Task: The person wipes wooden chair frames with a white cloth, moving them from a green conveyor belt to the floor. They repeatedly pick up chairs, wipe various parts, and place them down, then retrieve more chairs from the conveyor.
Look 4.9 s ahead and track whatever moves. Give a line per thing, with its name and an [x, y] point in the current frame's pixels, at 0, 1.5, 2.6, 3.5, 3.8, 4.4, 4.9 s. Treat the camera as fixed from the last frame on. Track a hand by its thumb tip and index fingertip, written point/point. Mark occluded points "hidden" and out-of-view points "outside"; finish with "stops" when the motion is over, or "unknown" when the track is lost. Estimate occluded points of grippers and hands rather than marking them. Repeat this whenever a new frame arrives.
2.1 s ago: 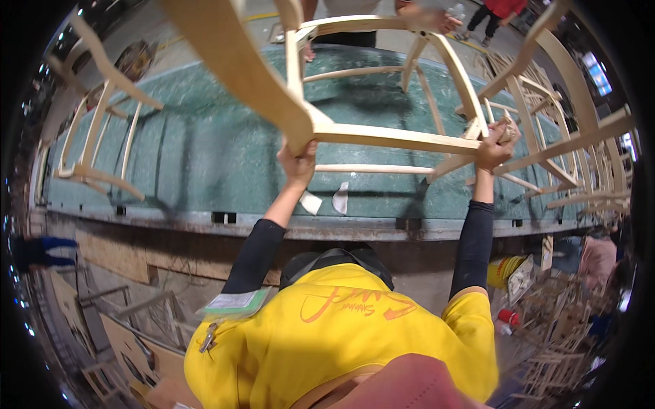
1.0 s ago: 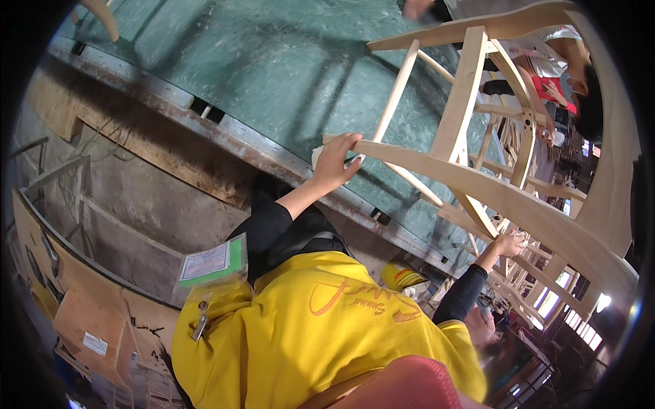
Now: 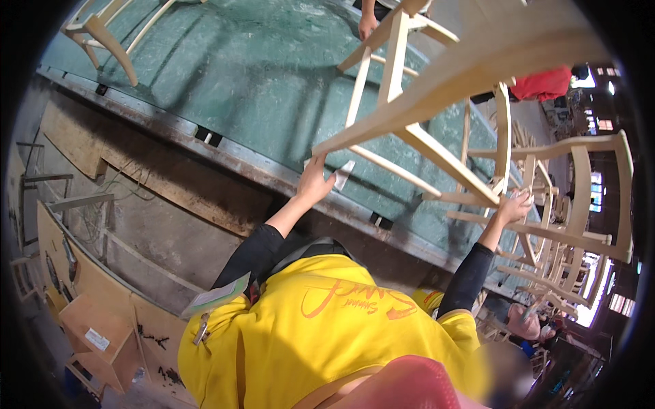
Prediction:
wooden chair frame: [440, 102] [471, 107] [473, 101] [474, 94] [471, 93] [472, 98] [472, 93]
crumpled white wiping cloth: [523, 196] [515, 160] [480, 133] stops
left hand: [333, 173]/[326, 150] [501, 148]/[492, 128] [409, 96]/[417, 75] [361, 10]/[363, 2] [354, 12]/[356, 7] [354, 34]/[352, 34] [343, 23]/[339, 27]
right hand: [528, 194]/[524, 195] [519, 156]/[513, 152] [481, 132]/[478, 131] stops

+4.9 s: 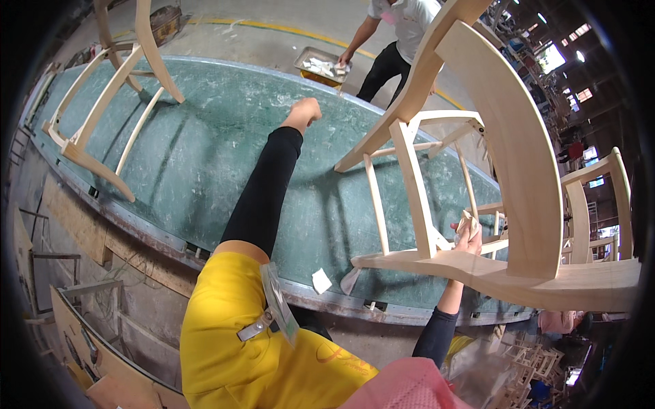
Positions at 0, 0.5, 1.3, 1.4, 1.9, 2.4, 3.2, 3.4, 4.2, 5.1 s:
wooden chair frame: [455, 179] [454, 175] [459, 178] [457, 178] [457, 177] [455, 187] [457, 199] [454, 193] stops
crumpled white wiping cloth: [469, 223] [468, 223] [468, 221] [467, 221] [469, 224] [474, 237] [478, 246] stops
left hand: [315, 115]/[312, 120] [322, 112]/[324, 96] [330, 105]/[328, 100] [329, 105]/[328, 99] [327, 100]/[326, 95] [316, 101]/[315, 98] [305, 103]/[305, 100] [305, 101]/[305, 98] [306, 94]/[304, 91] [323, 78]/[322, 72]
right hand: [470, 223]/[467, 218] [470, 222]/[467, 218] [471, 223]/[468, 218] [470, 222]/[468, 217] [471, 227]/[468, 221] [474, 238]/[474, 233] [479, 249]/[479, 241] stops

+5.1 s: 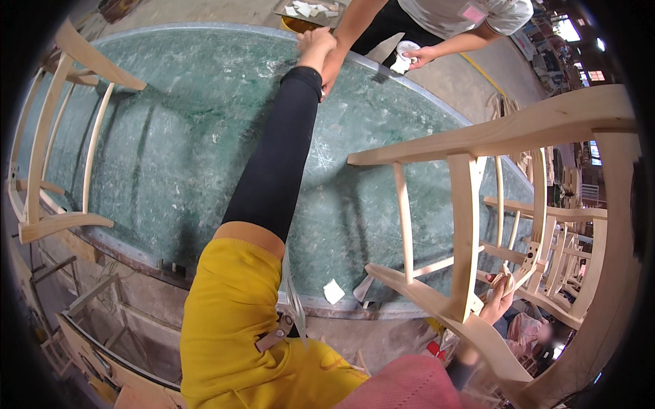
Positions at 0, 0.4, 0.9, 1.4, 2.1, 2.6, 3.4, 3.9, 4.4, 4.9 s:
crumpled white wiping cloth: [505, 278] [505, 278] [504, 283] [504, 275] [505, 277] [504, 276] [508, 281] [384, 376] [356, 389] [423, 391]
wad of soiled rags: hidden hidden [317, 107] [299, 75] [312, 92] [314, 173] [320, 316] [387, 351] [454, 351] [472, 345]
left hand: [329, 37]/[326, 28] [328, 27]/[324, 23] [314, 114]/[320, 95] [306, 74]/[299, 70] [312, 90]/[314, 74] [310, 39]/[305, 37] [336, 304]/[333, 308] [397, 344]/[395, 348] [460, 350]/[457, 350] [478, 344]/[475, 345]
right hand: [503, 282]/[503, 273] [503, 283]/[504, 272] [502, 285]/[503, 274] [503, 279]/[501, 271] [504, 277]/[501, 271] [503, 281]/[501, 274] [509, 282]/[508, 271] [388, 376]/[386, 372] [362, 389]/[359, 386] [425, 390]/[422, 388]

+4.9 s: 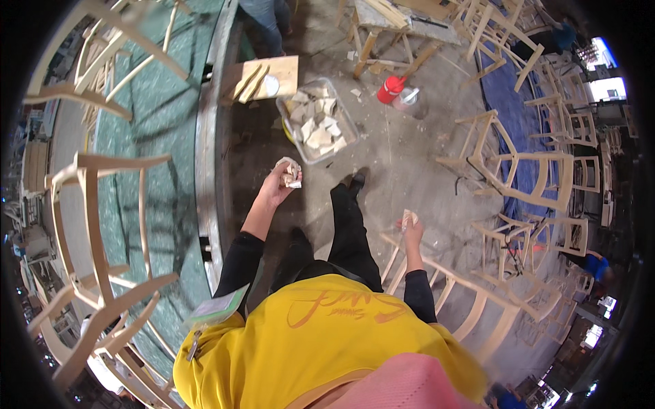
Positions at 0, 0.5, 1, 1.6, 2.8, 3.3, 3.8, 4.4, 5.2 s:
crumpled white wiping cloth: [409, 219] [435, 152] [438, 154] [380, 95] [242, 318] [228, 336] [227, 374] [205, 397] [221, 393]
small white square cloth: [236, 377] [236, 377] [236, 377] [236, 377] [236, 377] [230, 368] [231, 366] [201, 399] [217, 398]
wad of soiled rags: [291, 174] [365, 43] [412, 9] hidden hidden hidden hidden hidden hidden
left hand: [285, 163]/[292, 163] [363, 37]/[366, 40] [384, 48]/[385, 53] [308, 200]/[307, 198] [305, 344]/[305, 341] [237, 365]/[228, 368] [234, 364]/[228, 362] [204, 397]/[201, 392] [222, 395]/[221, 392]
right hand: [409, 217]/[405, 216] [435, 148]/[430, 149] [437, 149]/[435, 153] [378, 96]/[378, 93] [238, 316]/[239, 309] [220, 335]/[222, 331] [219, 375]/[219, 367] [203, 400]/[202, 394] [221, 397]/[220, 393]

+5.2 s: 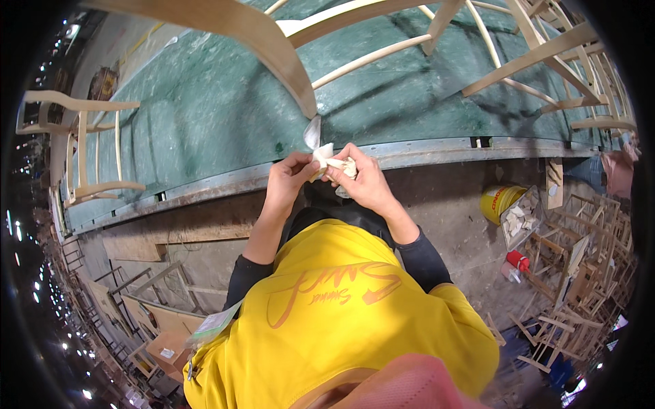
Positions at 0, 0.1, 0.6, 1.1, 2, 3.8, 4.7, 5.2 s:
wooden chair frame: [302, 31] [302, 31] [302, 31] [305, 6] [274, 54] outside outside outside
crumpled white wiping cloth: [345, 169] [344, 167] [403, 134] [411, 3] [389, 89] hidden hidden hidden
small white square cloth: [322, 157] [322, 152] [231, 150] [239, 112] [163, 91] hidden hidden hidden
left hand: [315, 163]/[316, 159] [313, 161]/[313, 158] [226, 153]/[232, 146] [237, 117]/[235, 106] [165, 100]/[162, 88] unknown
right hand: [330, 169]/[337, 165] [330, 167]/[337, 162] [397, 129]/[395, 122] [409, 0]/outside [398, 73]/[390, 67] unknown

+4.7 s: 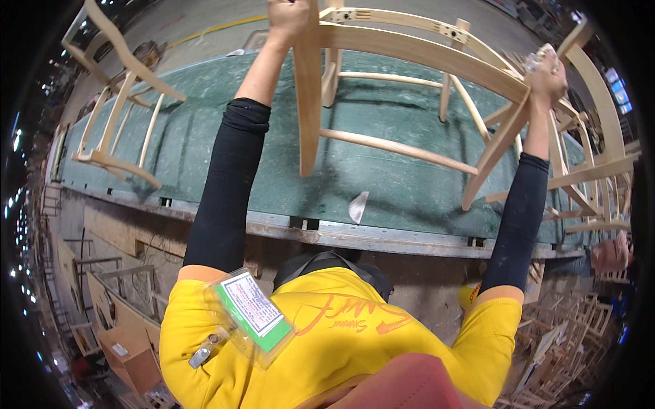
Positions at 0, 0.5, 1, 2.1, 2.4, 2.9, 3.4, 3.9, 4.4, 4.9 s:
wooden chair frame: [399, 66] [394, 82] [398, 90] [398, 84] [451, 126] [439, 141] [436, 146] [431, 124] [423, 98] [407, 77]
crumpled white wiping cloth: [542, 59] [544, 75] [544, 141] [461, 119] [451, 135] [451, 131] [457, 137] [446, 139] [446, 134] [428, 106]
small white square cloth: hidden hidden [309, 50] [310, 193] [268, 196] [287, 147] [287, 163] [271, 169] [258, 159] [288, 149]
left hand: outside outside [301, 56]/[300, 45] [305, 195]/[310, 187] [269, 195]/[271, 193] [287, 147]/[288, 145] [286, 163]/[288, 163] [269, 169]/[272, 168] [257, 158]/[259, 157] [286, 150]/[292, 150]
right hand: [549, 51]/[545, 56] [554, 66]/[549, 68] [557, 134]/[551, 128] [457, 119]/[461, 115] [450, 122]/[463, 130] [454, 118]/[454, 124] [463, 122]/[462, 128] [461, 123]/[458, 124] [456, 120]/[456, 124] [445, 93]/[452, 98]

